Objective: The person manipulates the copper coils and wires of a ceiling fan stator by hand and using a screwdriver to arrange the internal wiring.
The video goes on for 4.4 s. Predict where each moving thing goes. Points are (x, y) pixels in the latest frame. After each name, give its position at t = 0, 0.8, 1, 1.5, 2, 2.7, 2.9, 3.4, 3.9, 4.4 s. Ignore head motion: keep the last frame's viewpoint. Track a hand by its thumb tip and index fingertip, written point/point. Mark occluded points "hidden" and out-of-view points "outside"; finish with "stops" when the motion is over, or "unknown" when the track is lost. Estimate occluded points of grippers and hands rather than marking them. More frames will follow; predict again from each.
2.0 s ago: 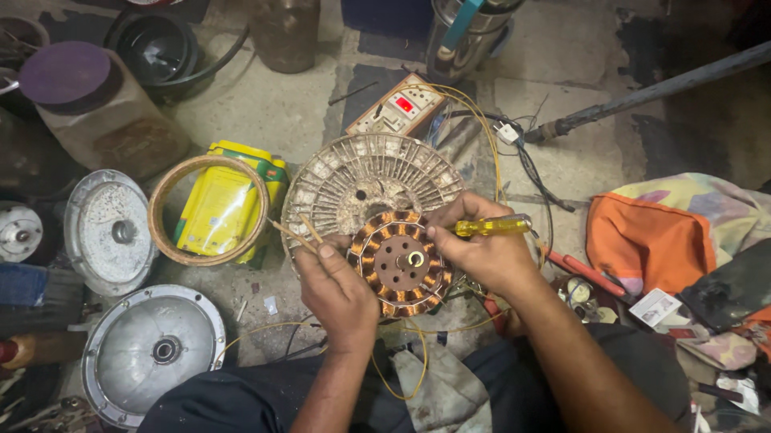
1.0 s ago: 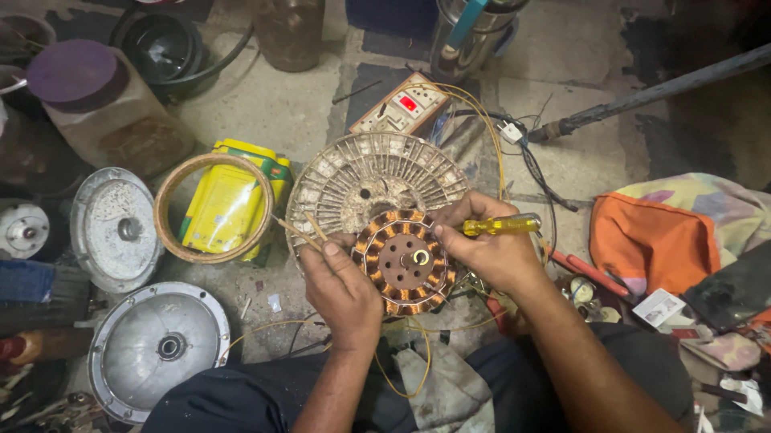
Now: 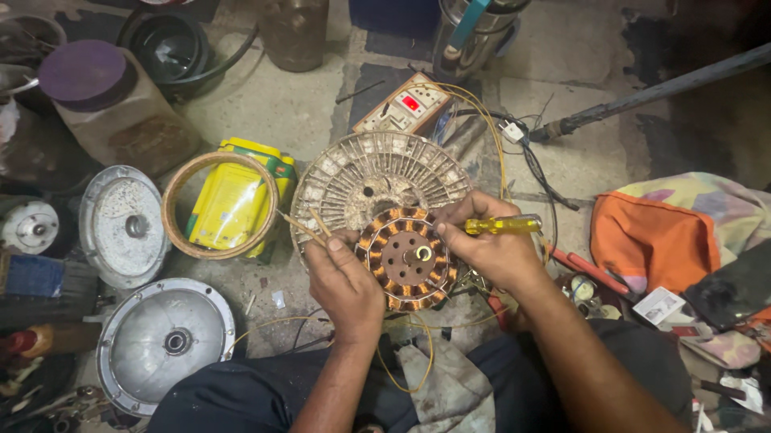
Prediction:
yellow tester screwdriver: (494, 226) (492, 224) (494, 226) (508, 225) (495, 226) (522, 200) (471, 174) (436, 196) stops
test probe with yellow lead: (306, 231) (303, 231) (305, 231) (304, 231) (304, 231) (301, 233) (273, 254) (360, 336) (420, 322) (426, 297)
test probe with yellow lead: (324, 227) (322, 226) (323, 227) (321, 226) (322, 225) (321, 228) (291, 241) (385, 329) (502, 194) (476, 221)
left hand: (335, 240)/(342, 239) (332, 239)/(341, 239) (333, 240)/(342, 239) (333, 241)/(341, 241) (334, 240)/(342, 238) (328, 243)/(340, 238) (295, 267)/(314, 260) (384, 356)/(399, 338) (415, 347)/(412, 325) (421, 322)/(412, 299)
right hand: (438, 227)/(453, 228) (439, 225)/(449, 227) (440, 227)/(453, 229) (451, 221)/(460, 222) (442, 219)/(449, 218) (474, 191)/(482, 193) (470, 201)/(484, 191) (418, 406)/(415, 374) (530, 209)/(518, 199) (500, 233)/(490, 220)

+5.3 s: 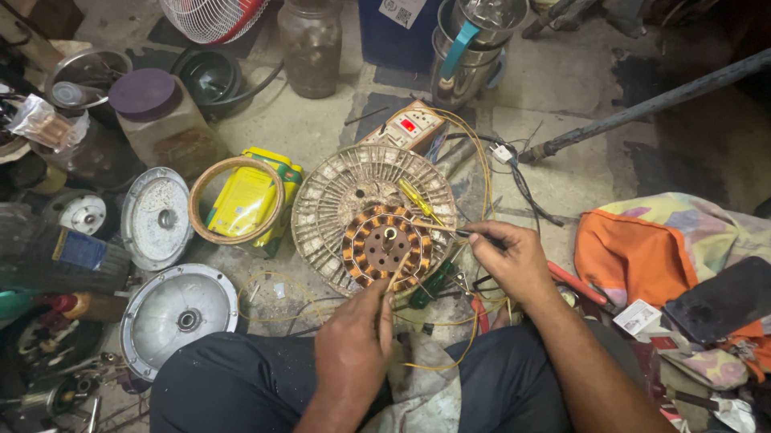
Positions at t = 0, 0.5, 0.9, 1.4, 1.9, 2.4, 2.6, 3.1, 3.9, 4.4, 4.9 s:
test probe with yellow lead: (393, 280) (404, 285) (399, 276) (378, 304) (381, 309) (380, 313) (378, 320) (383, 320) stops
left hand: (387, 299)/(381, 283) (401, 303)/(398, 284) (399, 296)/(391, 278) (374, 325)/(371, 303) (382, 329)/(375, 305) (382, 341)/(374, 317) (380, 349)/(371, 323) (388, 351)/(377, 323) stops
right hand: (473, 238)/(467, 231) (472, 239)/(466, 231) (472, 240)/(466, 231) (471, 240)/(465, 231) (471, 238)/(465, 230) (470, 240)/(463, 230) (470, 240)/(463, 231) (471, 240)/(465, 231) (472, 244)/(465, 237) (466, 253)/(463, 244) (466, 256)/(461, 246)

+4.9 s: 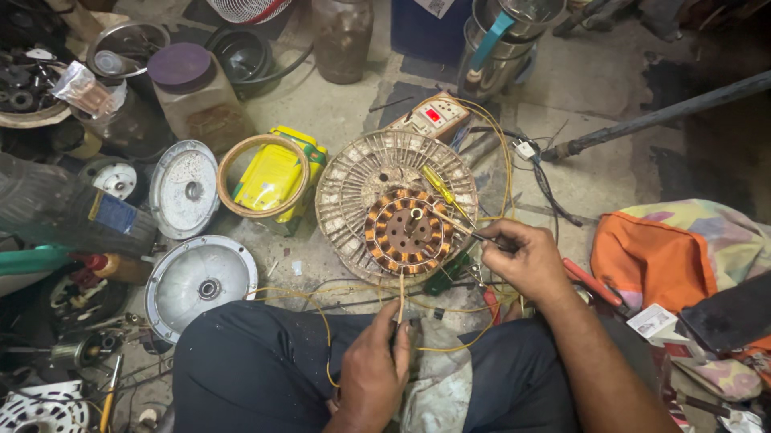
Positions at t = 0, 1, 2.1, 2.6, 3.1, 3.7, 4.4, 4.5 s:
test probe with yellow lead: (401, 300) (409, 256) (407, 251) (408, 250) (409, 249) (405, 245) stops
left hand: (405, 329)/(393, 303) (395, 284)/(396, 255) (393, 280)/(394, 250) (393, 277)/(394, 252) (394, 278)/(394, 250) (389, 273)/(391, 246) (381, 270)/(392, 242) (383, 269)/(392, 241)

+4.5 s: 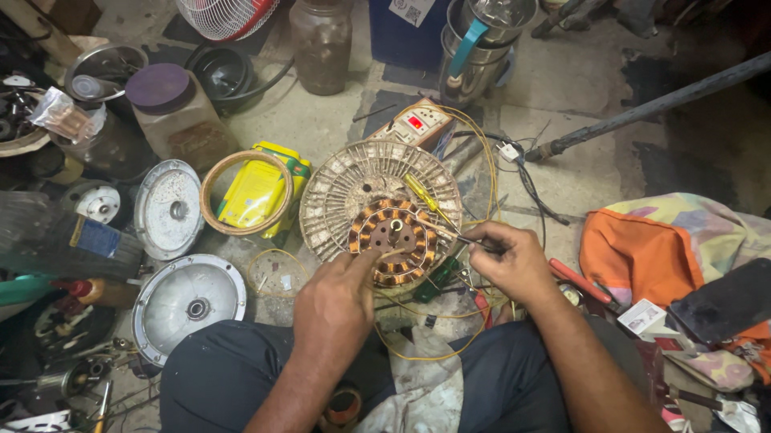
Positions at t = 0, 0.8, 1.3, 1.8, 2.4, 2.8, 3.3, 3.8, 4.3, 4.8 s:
test probe with yellow lead: (388, 254) (380, 249) (375, 249) (373, 250) (375, 252) (370, 253) (376, 250) (376, 256) (376, 259) (372, 262)
left hand: (367, 280)/(375, 251) (361, 265)/(367, 243) (354, 258)/(365, 241) (356, 258)/(363, 245) (355, 261)/(363, 247) (352, 259)/(359, 246) (356, 257)/(363, 243) (361, 267)/(368, 251) (354, 262)/(362, 252) (355, 268)/(363, 256)

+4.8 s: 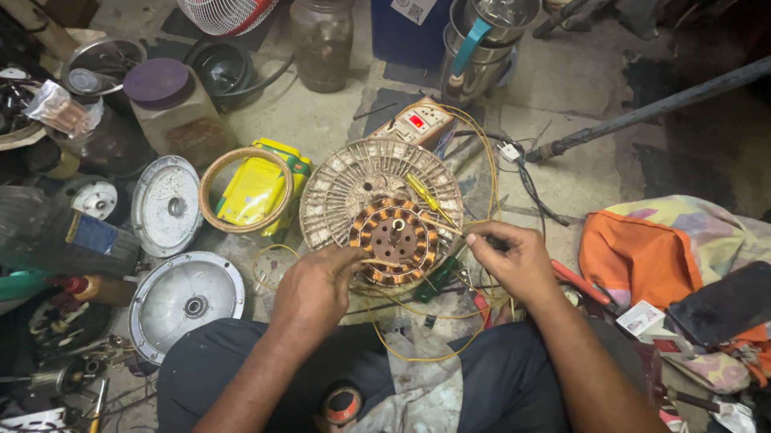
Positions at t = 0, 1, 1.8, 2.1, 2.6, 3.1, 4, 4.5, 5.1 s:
left hand: (355, 267)/(363, 255) (346, 269)/(357, 256) (351, 271)/(362, 257) (353, 270)/(366, 254) (360, 274)/(367, 257) (364, 274)/(367, 261) (358, 273)/(361, 258) (370, 283)/(371, 264) (366, 283)/(368, 265)
right hand: (473, 241)/(469, 234) (467, 244)/(466, 240) (468, 245)/(466, 240) (467, 245)/(465, 241) (468, 244)/(467, 242) (469, 243)/(468, 238) (462, 261)/(464, 251) (462, 259)/(464, 252) (465, 255)/(465, 248)

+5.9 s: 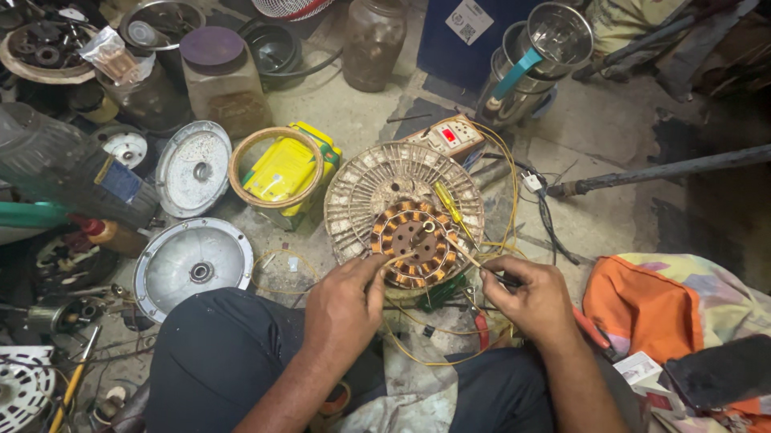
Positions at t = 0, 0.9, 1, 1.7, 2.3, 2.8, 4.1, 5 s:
test probe with yellow lead: (394, 260) (381, 256) (385, 259) (386, 261) (388, 261) (361, 266) (385, 307) (379, 299)
left hand: (379, 277)/(383, 258) (369, 272)/(372, 254) (369, 273)/(372, 256) (373, 275)/(376, 259) (374, 274)/(377, 257) (349, 281)/(352, 263) (384, 328)/(380, 307) (378, 319)/(373, 298)

